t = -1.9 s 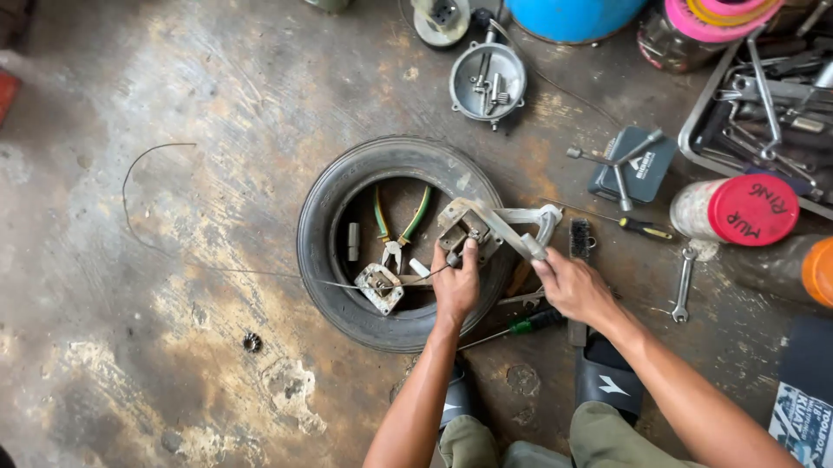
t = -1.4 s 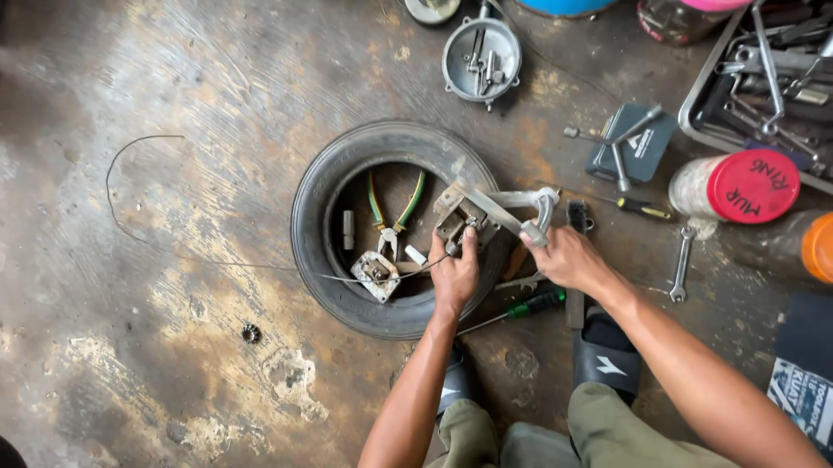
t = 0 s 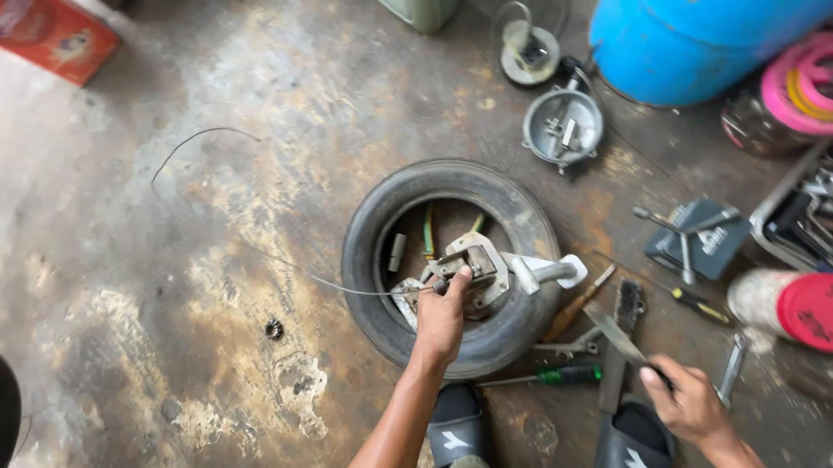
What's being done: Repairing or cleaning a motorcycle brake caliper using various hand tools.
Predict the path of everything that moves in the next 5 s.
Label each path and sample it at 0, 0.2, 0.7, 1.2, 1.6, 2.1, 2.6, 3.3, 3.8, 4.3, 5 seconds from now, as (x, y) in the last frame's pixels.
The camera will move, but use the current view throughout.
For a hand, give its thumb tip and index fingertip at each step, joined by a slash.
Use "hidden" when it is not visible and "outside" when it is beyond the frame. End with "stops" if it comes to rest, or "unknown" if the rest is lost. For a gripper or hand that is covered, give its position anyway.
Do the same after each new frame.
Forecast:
metal brake lever assembly with cable: (476, 270) (461, 273) (486, 263) (530, 269) stops
flat metal hand file: (631, 351) (639, 336) (615, 288) (594, 307) (587, 302) (588, 300) (579, 291) (585, 304) (587, 299) (611, 292) (574, 303)
left hand: (463, 273)/(469, 272) (445, 276)/(453, 271) (484, 263)/(472, 256) (521, 256)/(500, 251) (520, 250)/(493, 252) (512, 252)/(502, 259) stops
right hand: (649, 377)/(646, 370) (653, 363)/(649, 360) (617, 331)/(627, 301) (607, 345)/(608, 312) (606, 345)/(599, 328) (609, 346)/(601, 327) (596, 323)/(589, 309) (607, 348)/(598, 331) (606, 335)/(598, 320) (614, 337)/(618, 282) (588, 356)/(578, 314)

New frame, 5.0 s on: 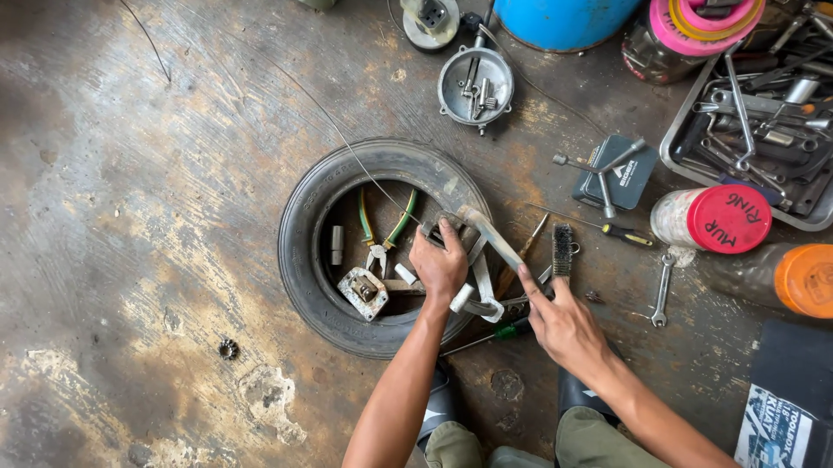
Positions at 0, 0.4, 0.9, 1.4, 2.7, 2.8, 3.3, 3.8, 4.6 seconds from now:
flat metal hand file: (512, 259) (523, 262) (523, 266) (525, 263) (523, 262) (522, 264) (522, 266) (524, 263) (529, 268)
left hand: (443, 221)/(440, 232) (447, 220)/(423, 226) (446, 220)/(441, 230) stops
right hand: (533, 306)/(516, 268) (545, 313)/(532, 273) (551, 320)/(534, 285) (550, 319)/(535, 284) (541, 309)/(531, 283) (550, 324)/(535, 284) (546, 321)/(532, 291) (546, 311)/(531, 280) (558, 317)/(538, 285)

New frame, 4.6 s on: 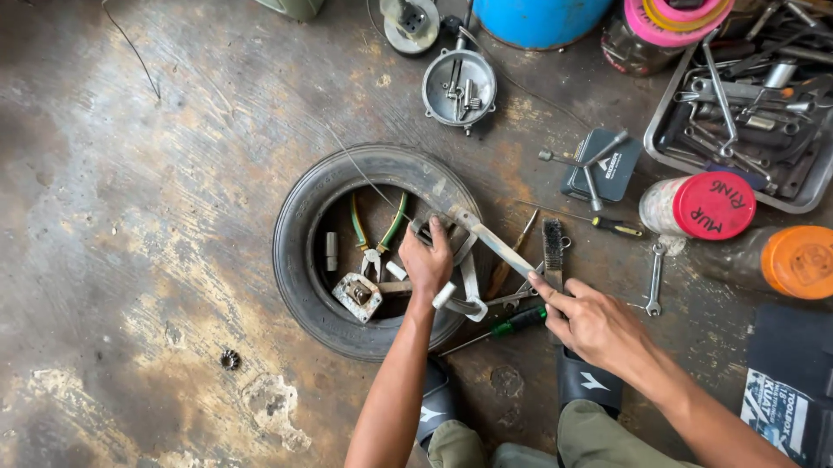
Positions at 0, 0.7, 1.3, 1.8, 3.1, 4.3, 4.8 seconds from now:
flat metal hand file: (521, 266) (521, 267) (516, 265) (516, 263) (501, 248) (563, 247) (540, 240)
left hand: (433, 221)/(430, 230) (434, 218)/(431, 225) (437, 221)/(434, 222) (434, 218)/(433, 221) (434, 215)/(432, 221) (427, 218)/(416, 223) (406, 227)/(430, 238)
right hand: (552, 313)/(530, 283) (555, 312)/(533, 287) (547, 311)/(529, 286) (547, 312)/(530, 285) (524, 288)/(508, 267) (576, 296)/(569, 258) (557, 295)/(550, 256)

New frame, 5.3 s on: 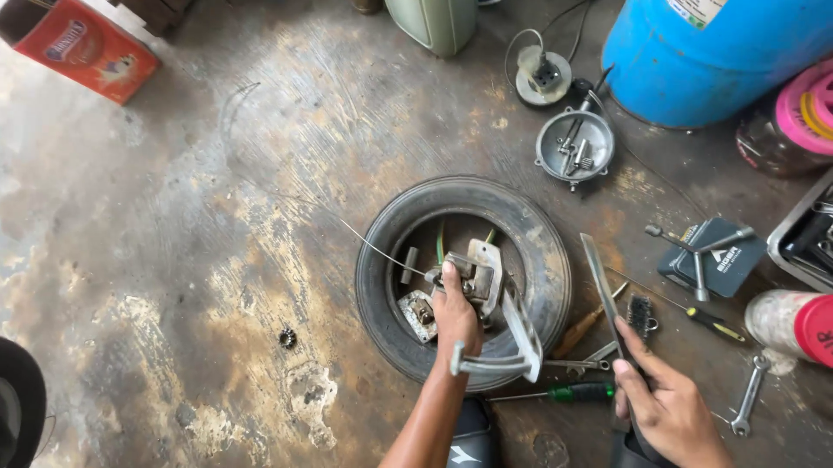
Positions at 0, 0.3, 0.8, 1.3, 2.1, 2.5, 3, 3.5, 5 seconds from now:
metal brake lever assembly with cable: (480, 279) (496, 273) (501, 272) (509, 284) (508, 280) (529, 301) (533, 314) (517, 311) (514, 319)
flat metal hand file: (612, 309) (595, 308) (604, 312) (581, 312) (606, 324) (635, 317) (589, 306) (557, 300) (576, 366)
left hand: (444, 267)/(476, 273) (465, 265)/(484, 273) (478, 267)/(501, 267) (488, 274)/(494, 271) (525, 302)/(494, 281) (520, 321)/(508, 295) (511, 320)/(513, 301) (451, 299)/(480, 291) (507, 335)/(496, 308)
right hand: (621, 375)/(619, 327) (602, 374)/(604, 324) (605, 370)/(617, 322) (564, 358)/(580, 320) (606, 380)/(615, 337) (625, 361)/(631, 338) (571, 349)/(585, 321) (534, 335)/(551, 319) (613, 411)/(607, 403)

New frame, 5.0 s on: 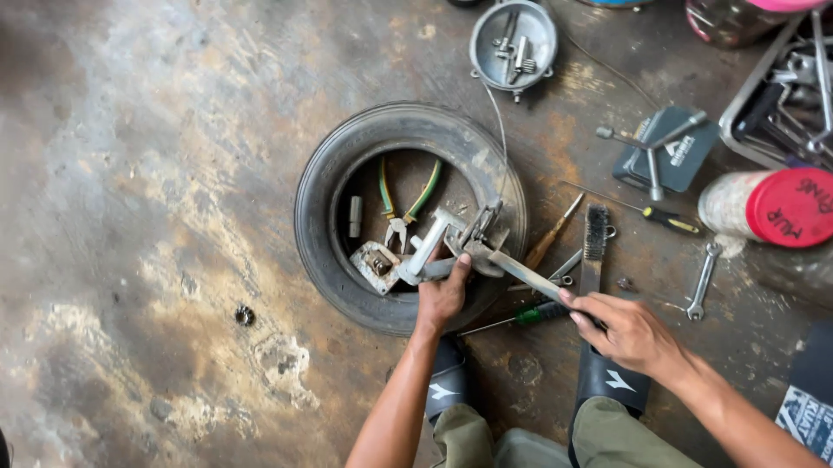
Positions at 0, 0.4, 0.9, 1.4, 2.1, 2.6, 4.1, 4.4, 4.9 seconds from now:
flat metal hand file: (536, 281) (533, 277) (533, 278) (529, 279) (525, 283) (521, 280) (518, 279) (518, 279) (525, 281)
left hand: (466, 262)/(451, 235) (467, 264)/(453, 239) (471, 264)/(457, 243) (469, 266)/(459, 250) (466, 264)/(449, 235) stops
right hand: (576, 318)/(569, 311) (568, 309)/(563, 301) (569, 306)/(562, 301) (569, 307)/(565, 305) (565, 314)/(557, 309) (552, 308)/(546, 302) (547, 309)/(542, 304) (551, 309)/(544, 304) (564, 316)/(557, 309)

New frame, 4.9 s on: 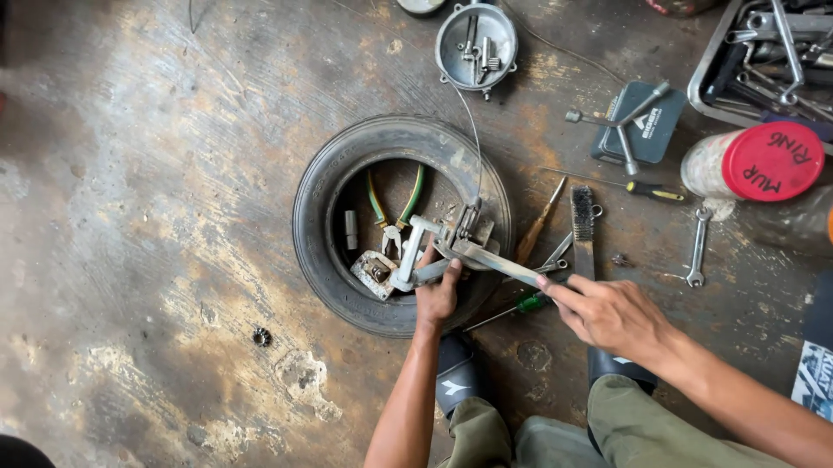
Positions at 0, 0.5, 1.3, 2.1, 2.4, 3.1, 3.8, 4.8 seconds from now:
flat metal hand file: (518, 272) (516, 273) (527, 266) (530, 265) (534, 266) (540, 269) (523, 269) (524, 283)
right hand: (561, 301)/(554, 295) (556, 300)/(544, 293) (564, 296)/(558, 289) (568, 289)/(562, 280) (570, 291)/(564, 285) (576, 298)/(568, 289) (568, 300)/(557, 288) (558, 308)/(552, 300)

